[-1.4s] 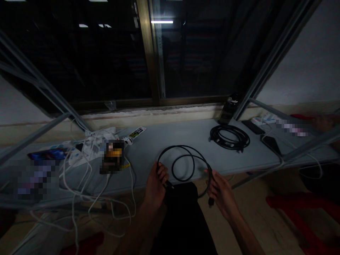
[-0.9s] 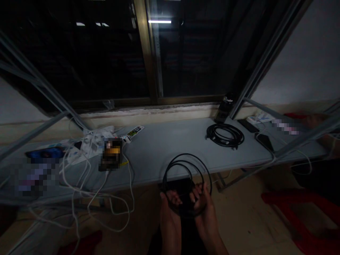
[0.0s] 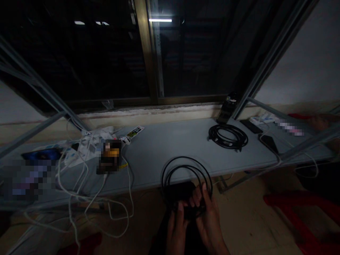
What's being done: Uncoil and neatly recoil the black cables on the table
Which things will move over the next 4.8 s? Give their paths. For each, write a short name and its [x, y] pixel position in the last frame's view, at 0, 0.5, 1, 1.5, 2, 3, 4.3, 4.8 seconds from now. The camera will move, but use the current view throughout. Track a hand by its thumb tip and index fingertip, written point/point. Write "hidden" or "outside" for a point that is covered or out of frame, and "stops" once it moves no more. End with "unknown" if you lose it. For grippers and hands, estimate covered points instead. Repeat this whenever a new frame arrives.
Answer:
black cable: [186, 184] [205, 176] [238, 124] [226, 134] stops
right hand: [203, 185]/[199, 196] [228, 185]/[213, 197] [225, 129]/[229, 131] [216, 143]/[223, 137] [207, 144]/[212, 142] [202, 153]/[208, 158] [220, 137]/[228, 128] [222, 137]/[227, 132]

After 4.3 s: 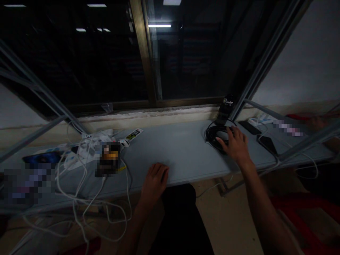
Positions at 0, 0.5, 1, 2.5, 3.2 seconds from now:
left hand: [166, 171]/[168, 172] [166, 171]/[167, 172] [163, 167]/[165, 168] [163, 167]/[165, 167] [199, 130]/[192, 127]
right hand: [218, 139]/[226, 129] [220, 139]/[225, 134] [204, 157]/[205, 159] [214, 150]/[211, 145] [189, 128]/[193, 117]

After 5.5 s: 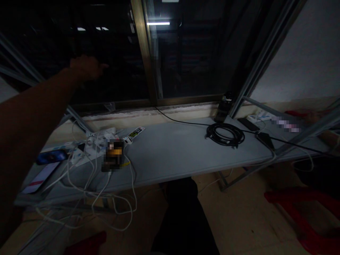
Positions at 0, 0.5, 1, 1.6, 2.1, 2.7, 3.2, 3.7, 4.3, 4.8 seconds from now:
black cable: hidden [199, 132] [194, 159] [174, 162] [179, 155] [182, 169] [180, 176] [194, 142] [160, 140] [161, 141]

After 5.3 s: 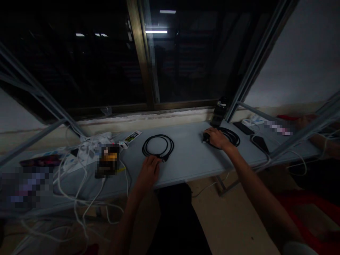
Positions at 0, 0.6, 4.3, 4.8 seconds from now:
black cable: hidden [218, 137] [201, 146] [202, 180]
left hand: [157, 164]/[161, 163] [163, 157]/[166, 154] [151, 54]/[149, 55] [183, 210]/[178, 195]

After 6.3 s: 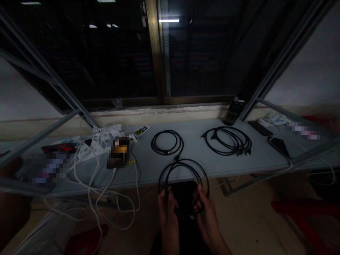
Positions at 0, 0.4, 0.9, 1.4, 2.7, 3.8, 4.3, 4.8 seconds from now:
black cable: [184, 186] [181, 189] [194, 177] [165, 140] [164, 142] [163, 140] [163, 140] [161, 120]
left hand: [170, 197]/[172, 188] [165, 202]/[164, 199] [174, 182]/[175, 179] [163, 153]/[160, 148] [167, 158]/[165, 151] [164, 158]/[162, 150] [150, 155]/[151, 148] unknown
right hand: [199, 187]/[199, 197] [199, 186]/[194, 194] [196, 191]/[189, 203] [161, 147]/[160, 142] [179, 161]/[177, 150] [167, 157]/[165, 148] [160, 154]/[162, 150] [168, 120]/[170, 124]

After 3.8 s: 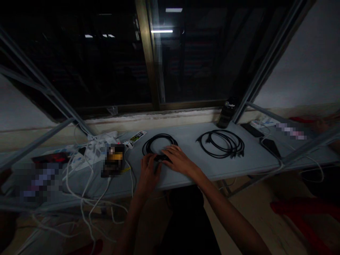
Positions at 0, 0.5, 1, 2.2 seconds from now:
black cable: [159, 146] [159, 145] [155, 126] [160, 146]
left hand: [159, 163]/[158, 156] [146, 162]/[147, 155] unknown
right hand: [163, 163]/[160, 154] [156, 160]/[158, 156] [162, 126]/[164, 130] [177, 153]/[177, 153]

